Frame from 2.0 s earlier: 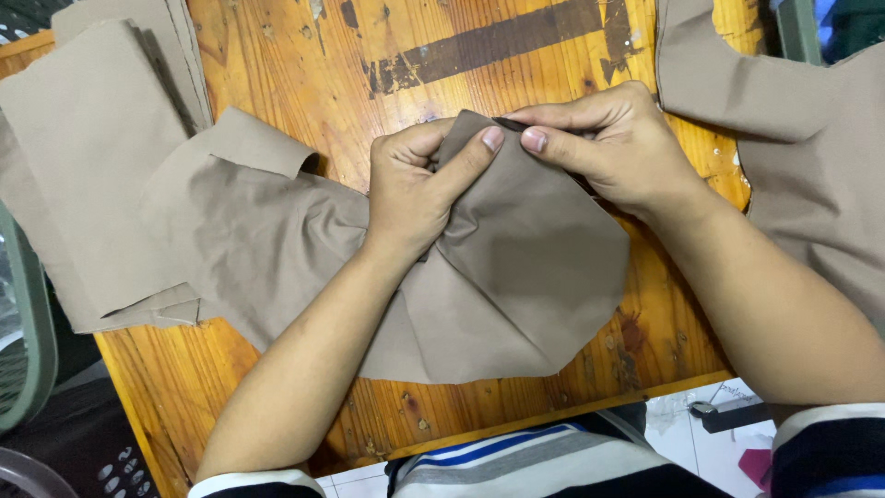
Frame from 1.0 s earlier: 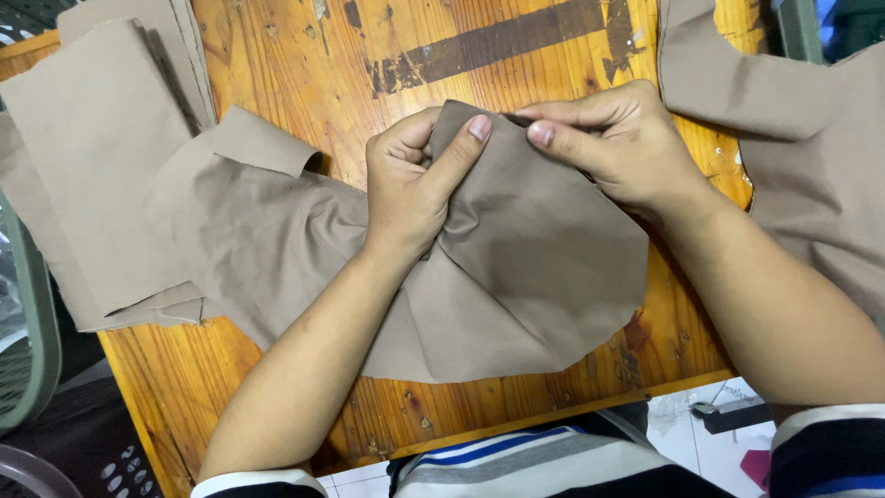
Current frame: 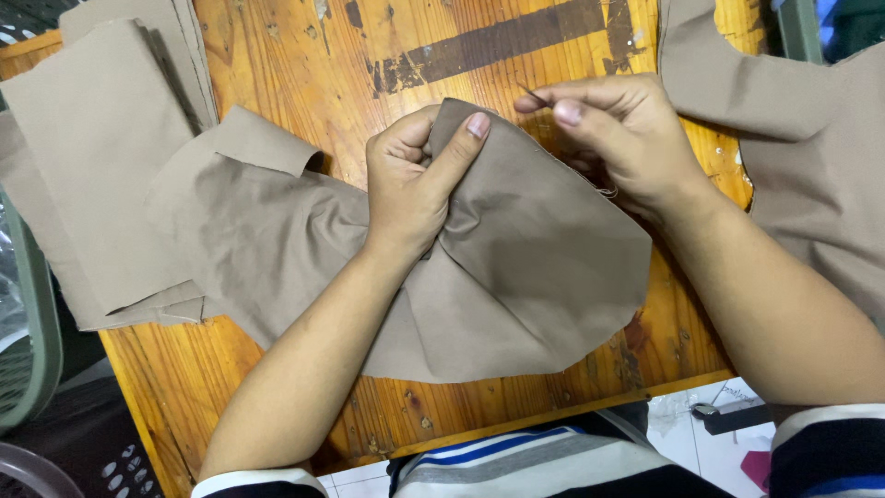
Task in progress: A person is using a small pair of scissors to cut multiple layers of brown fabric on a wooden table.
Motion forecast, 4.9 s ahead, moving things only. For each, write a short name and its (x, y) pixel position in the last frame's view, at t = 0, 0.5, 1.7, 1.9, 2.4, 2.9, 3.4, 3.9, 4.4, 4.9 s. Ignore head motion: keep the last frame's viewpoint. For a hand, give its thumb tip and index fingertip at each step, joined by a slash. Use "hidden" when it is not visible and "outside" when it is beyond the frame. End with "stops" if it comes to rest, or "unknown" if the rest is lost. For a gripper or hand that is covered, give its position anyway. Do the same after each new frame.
small black thread snips: (548, 105) (574, 109) (577, 124) (612, 58) (561, 131) (589, 70) (626, 74) (607, 108) (599, 115) (600, 111)
long brown fabric piece: (440, 270) (441, 271) (437, 272) (435, 272) (440, 282) (441, 283) (436, 268) (430, 250) stops
left hand: (481, 120)/(486, 139) (515, 151)/(491, 143) (502, 135)/(477, 127) (511, 160)/(491, 130) (518, 182)/(498, 117) (527, 188)/(507, 118) (482, 119)/(484, 139) (412, 84)/(418, 106) (570, 181)/(549, 102) (528, 180)/(535, 160)
right hand: (555, 110)/(530, 98) (527, 124)/(533, 134) (521, 148)/(532, 140) (578, 65)/(575, 91) (498, 168)/(498, 120) (534, 87)/(540, 91) (585, 94)/(548, 97) (553, 163)/(556, 151) (553, 164)/(548, 153) (550, 174)/(550, 151)

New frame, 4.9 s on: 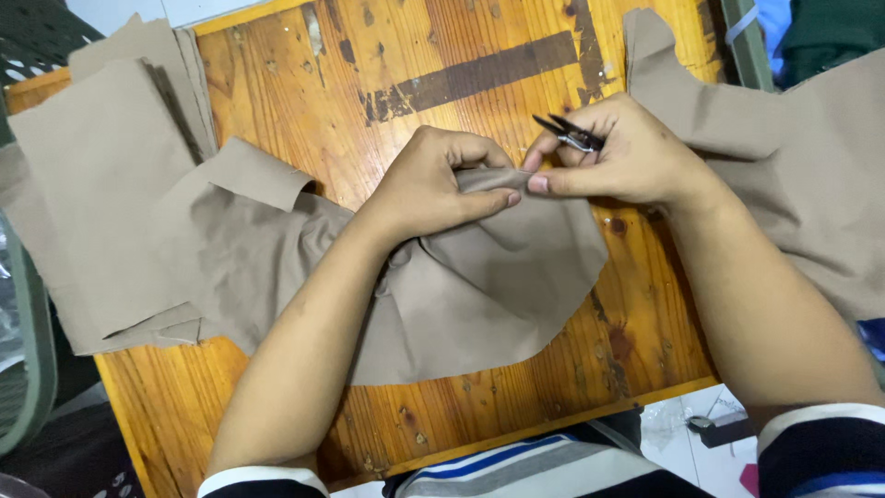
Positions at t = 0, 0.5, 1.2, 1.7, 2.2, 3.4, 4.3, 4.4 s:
small black thread snips: (575, 137) (570, 124) (555, 136) (534, 159) (528, 161) (564, 145) (556, 140) (548, 143)
long brown fabric piece: (422, 270) (412, 273) stops
left hand: (511, 200)/(518, 182) (513, 175)/(507, 178) (499, 146)/(493, 160) (500, 145)/(495, 163) (501, 142)/(496, 158) (387, 84)/(405, 60) (496, 157)/(495, 162) (491, 155)/(497, 158)
right hand: (532, 195)/(532, 173) (521, 157)/(523, 155) (557, 141)/(527, 151) (536, 165)/(521, 163) (532, 161)/(546, 190) (523, 180)/(524, 167) (543, 156)/(528, 139) (548, 148)/(531, 136)

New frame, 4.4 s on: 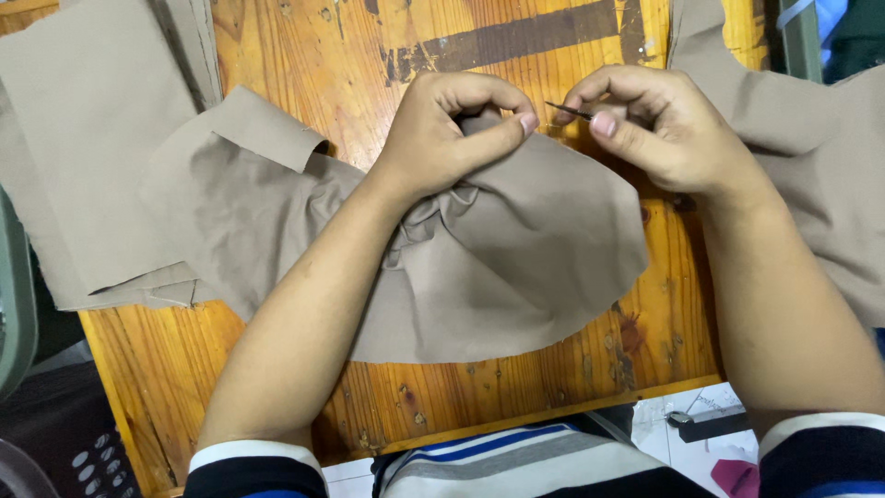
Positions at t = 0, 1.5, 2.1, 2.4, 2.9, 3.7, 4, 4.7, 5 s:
small black thread snips: (586, 116) (531, 115) (588, 121) (584, 109) (603, 135) (681, 47) (712, 14) (726, 4) (700, 11)
long brown fabric piece: (426, 242) (424, 237) (421, 228) (423, 226) (423, 233) (400, 166) (395, 148) (341, 134) (344, 138)
left hand: (528, 123)/(534, 127) (471, 38)/(481, 39) (506, 91)/(481, 11) (446, 20)/(457, 7) (446, 21)/outside outside outside (21, 87)/(6, 78) outside
right hand: (588, 121)/(567, 108) (534, 124)/(531, 122) (549, 146)/(546, 130) (549, 131)/(544, 123) (561, 177)/(567, 172) (598, 91)/(666, 60) (630, 45)/(688, 41) (659, 22)/(696, 22) (635, 32)/(659, 24)

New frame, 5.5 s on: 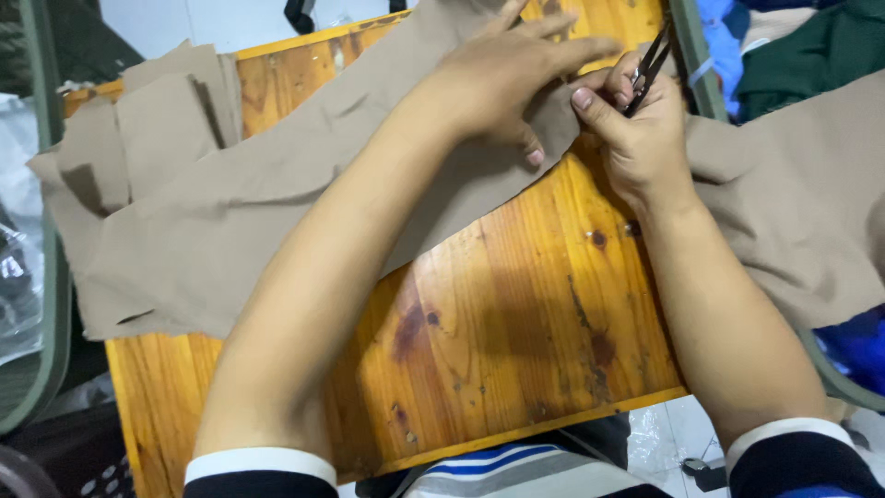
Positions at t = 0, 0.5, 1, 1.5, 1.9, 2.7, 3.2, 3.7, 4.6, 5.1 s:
small black thread snips: (646, 72) (429, 316) (427, 326) (448, 324) (543, 299) (508, 182) (522, 173) (520, 172) (524, 172) (448, 195)
long brown fabric piece: (325, 173) (402, 182) (407, 168) (408, 224) (424, 273) (408, 308) (423, 310) (436, 319) (429, 318) (419, 324)
left hand: (530, 169)/(613, 48) (475, 61)/(492, 52) (478, 62)/(466, 44) (456, 80)/(448, 64) (413, 120)/(364, 123) (308, 207)/(300, 212) (373, 256)/(329, 219) (363, 244)/(368, 240) (364, 233)/(355, 232) (378, 250)/(367, 238)
right hand: (576, 94)/(625, 103) (416, 299)/(411, 301) (418, 305)/(385, 297) (433, 316)/(443, 296) (539, 299)/(559, 290) (465, 208)/(506, 210) (471, 204)/(524, 201) (472, 204)/(522, 202) (483, 217)/(531, 202) (429, 202)/(420, 187)

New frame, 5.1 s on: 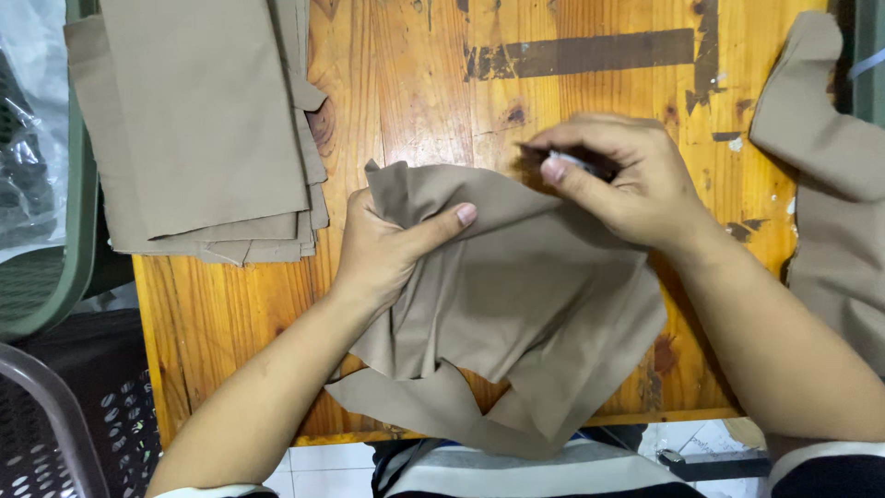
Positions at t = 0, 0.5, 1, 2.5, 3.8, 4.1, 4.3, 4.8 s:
small black thread snips: (567, 160) (545, 180) (541, 180) stops
right hand: (543, 165)/(532, 144) (534, 190)/(528, 173) (532, 190)/(522, 175) stops

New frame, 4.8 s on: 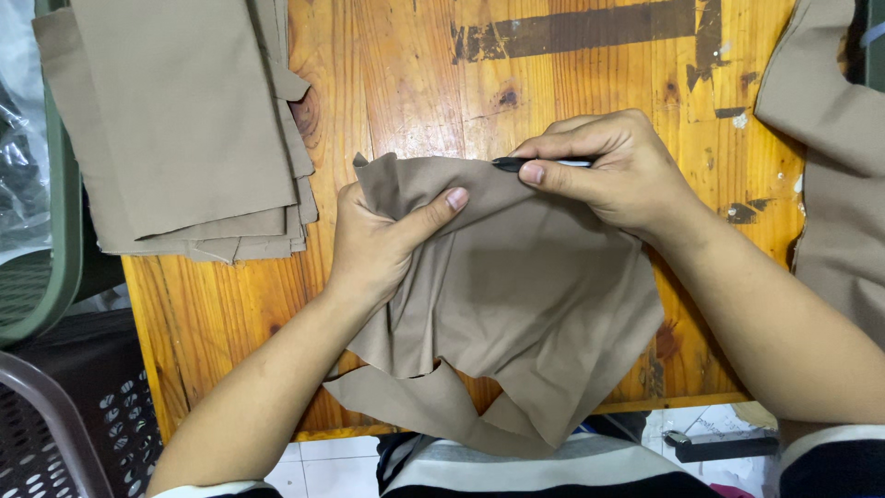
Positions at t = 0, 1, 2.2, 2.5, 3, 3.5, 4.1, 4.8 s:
small black thread snips: (528, 165) (571, 175) (508, 201) (506, 199) (500, 201) (499, 200) (505, 198) (496, 201)
long brown fabric piece: (501, 299) (503, 305) (497, 316) stops
left hand: (461, 195)/(453, 178) (430, 178)/(432, 194) (467, 210)/(475, 196) (471, 220)/(471, 190) (477, 215)/(473, 202) (479, 215)/(474, 202) (461, 198)/(470, 193) (474, 213)/(481, 198)
right hand: (522, 176)/(508, 157) (524, 204)/(526, 192) (507, 208)/(492, 187) (507, 208)/(492, 183) (502, 212)/(486, 184) (505, 214)/(488, 189) (509, 208)/(492, 184) (502, 212)/(481, 186)

